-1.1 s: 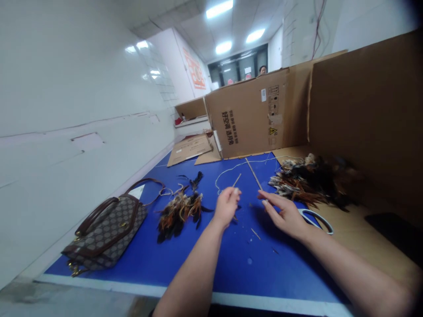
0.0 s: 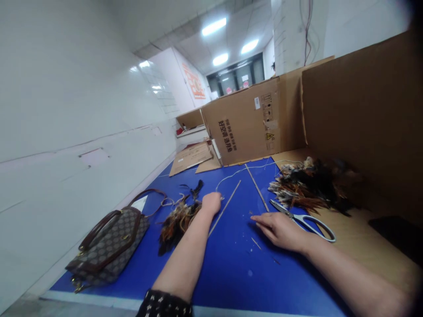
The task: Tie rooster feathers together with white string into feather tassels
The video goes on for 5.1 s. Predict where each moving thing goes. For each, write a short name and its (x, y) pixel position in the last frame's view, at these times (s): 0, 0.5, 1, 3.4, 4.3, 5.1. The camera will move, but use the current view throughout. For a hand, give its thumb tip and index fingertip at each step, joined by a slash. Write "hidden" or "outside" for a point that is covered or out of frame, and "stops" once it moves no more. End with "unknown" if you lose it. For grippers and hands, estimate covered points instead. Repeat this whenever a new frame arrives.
small bunch of rooster feathers: hidden hidden (251, 213) hidden (235, 231) (237, 237)
white tying string: hidden hidden hidden (295, 253) (288, 274) (293, 276)
looped white string: (229, 177) (244, 172) (248, 176) (222, 179) stops
left hand: (218, 199)/(220, 200) (241, 202)/(244, 200) (257, 214)/(259, 209) (245, 201)/(242, 205) (236, 208)/(241, 215) (242, 214)/(243, 222)
right hand: (258, 225)/(248, 220) (264, 207)/(258, 200) (264, 206)/(263, 209) outside (242, 212)/(235, 202) (245, 215)/(236, 208)

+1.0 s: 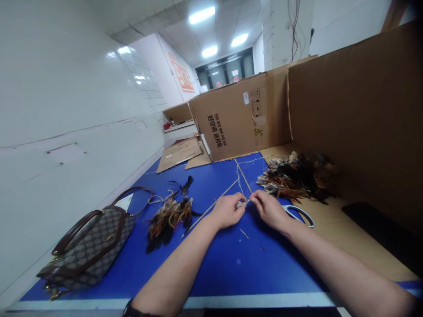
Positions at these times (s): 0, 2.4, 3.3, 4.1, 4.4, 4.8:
small bunch of rooster feathers: (241, 205) hidden (224, 223) (227, 229) stops
white tying string: hidden (279, 239) (273, 258) (277, 259) (277, 259) (274, 257)
looped white string: (238, 170) (213, 174) stops
left hand: (246, 206)/(248, 201) (234, 194)/(231, 198) (226, 201)/(230, 208) (232, 206)/(232, 214) (230, 205)/(233, 211) (232, 208)/(234, 215)
right hand: (253, 198)/(252, 201) outside (231, 205)/(225, 195) (234, 208)/(226, 202) (233, 208)/(227, 200) (234, 207)/(232, 209)

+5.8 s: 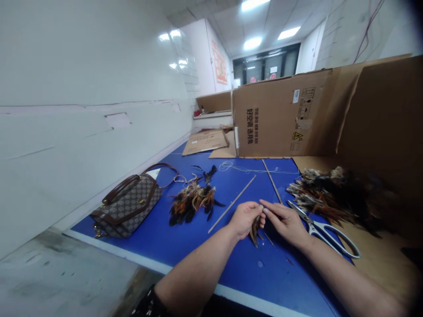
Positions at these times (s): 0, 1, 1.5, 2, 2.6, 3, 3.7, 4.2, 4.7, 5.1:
small bunch of rooster feathers: (255, 226) (250, 222) (247, 219) (254, 230) (251, 233) (254, 230) (254, 228) (253, 226) (247, 218) (248, 217)
white tying string: (313, 280) (314, 279) (313, 264) (310, 269) (311, 266) (310, 265) (310, 269) (313, 270) (292, 261) (290, 263)
left hand: (264, 205)/(263, 212) (258, 205)/(262, 207) (254, 198)/(256, 200) (264, 209)/(265, 214) (269, 214)/(264, 220) (267, 209)/(265, 216) (265, 206)/(265, 214) (262, 204)/(261, 210) (253, 197)/(253, 201) (252, 196)/(253, 199)
right hand: (267, 211)/(260, 201) (267, 212)/(263, 193) (271, 207)/(271, 210) (266, 214)/(265, 217) (270, 216)/(264, 217) (271, 211)/(265, 204) (268, 212)/(262, 199) (269, 212)/(264, 205) (279, 203)/(276, 203) (269, 207)/(266, 206)

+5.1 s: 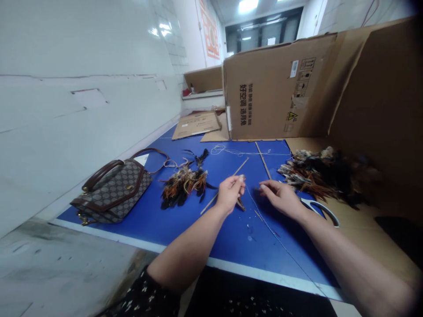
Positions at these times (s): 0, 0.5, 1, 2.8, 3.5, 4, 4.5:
small bunch of rooster feathers: (239, 197) (244, 212) (246, 204) (246, 206) (252, 205) (248, 204) (244, 201)
white tying string: (278, 236) (302, 246) (299, 241) (302, 257) (300, 258) (306, 262) (294, 251)
left hand: (244, 177)/(245, 180) (260, 197)/(257, 203) (255, 185)/(254, 191) (253, 184)/(252, 189) (257, 187)/(252, 188) (253, 184)/(250, 187) (251, 181)/(251, 184)
right hand: (260, 187)/(258, 186) (260, 193)/(263, 199) (261, 190)/(261, 197) (256, 201)/(253, 202) (254, 204)/(252, 199) (256, 202)/(252, 201) (256, 194)/(255, 188)

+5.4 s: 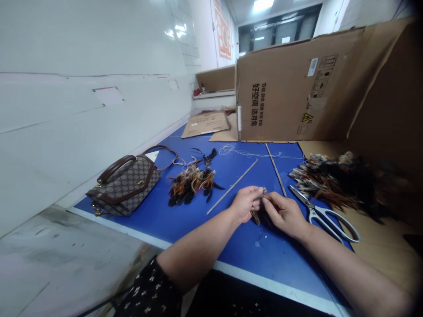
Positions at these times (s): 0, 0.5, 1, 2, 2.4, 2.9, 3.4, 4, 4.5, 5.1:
small bunch of rooster feathers: (256, 210) (257, 209) (257, 212) (258, 215) (256, 212) (262, 202) (260, 213) (257, 208) (256, 213) (262, 205)
white tying string: (311, 262) (309, 260) (311, 261) (307, 253) (307, 256) (305, 250) (304, 247) (306, 252) (307, 260) (308, 262)
left hand: (265, 188)/(264, 194) (261, 185)/(262, 189) (265, 188)/(262, 194) (267, 197)/(263, 198) (267, 194)/(265, 194) (270, 202)/(273, 199) (272, 198)/(266, 197) (268, 190)/(262, 190) (266, 191)/(261, 193) (261, 195)/(261, 196)
right hand: (265, 203)/(263, 206) (267, 196)/(265, 197) (268, 192)/(266, 190) (268, 194)/(266, 195) (270, 191)/(269, 192) (272, 194)/(272, 197) (271, 194)/(272, 201) (270, 191)/(268, 193) (264, 196)/(265, 199) (263, 199)/(264, 202)

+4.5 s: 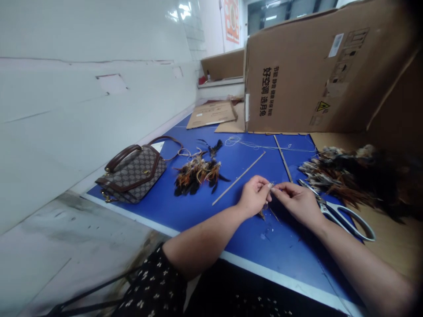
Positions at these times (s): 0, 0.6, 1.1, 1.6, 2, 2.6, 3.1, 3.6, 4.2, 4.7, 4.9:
small bunch of rooster feathers: (264, 206) (270, 198) (265, 206) (264, 204) (263, 199) (267, 201) (276, 202) (272, 202) stops
right hand: (273, 190)/(273, 192) (272, 192)/(272, 195) (273, 188)/(273, 189) (276, 186)/(275, 186) (275, 192)/(275, 196) (278, 185)/(276, 185) (279, 185)/(276, 185) (277, 187)/(274, 187) (277, 191)/(271, 190) (275, 195)/(274, 201) (275, 193)/(272, 196)

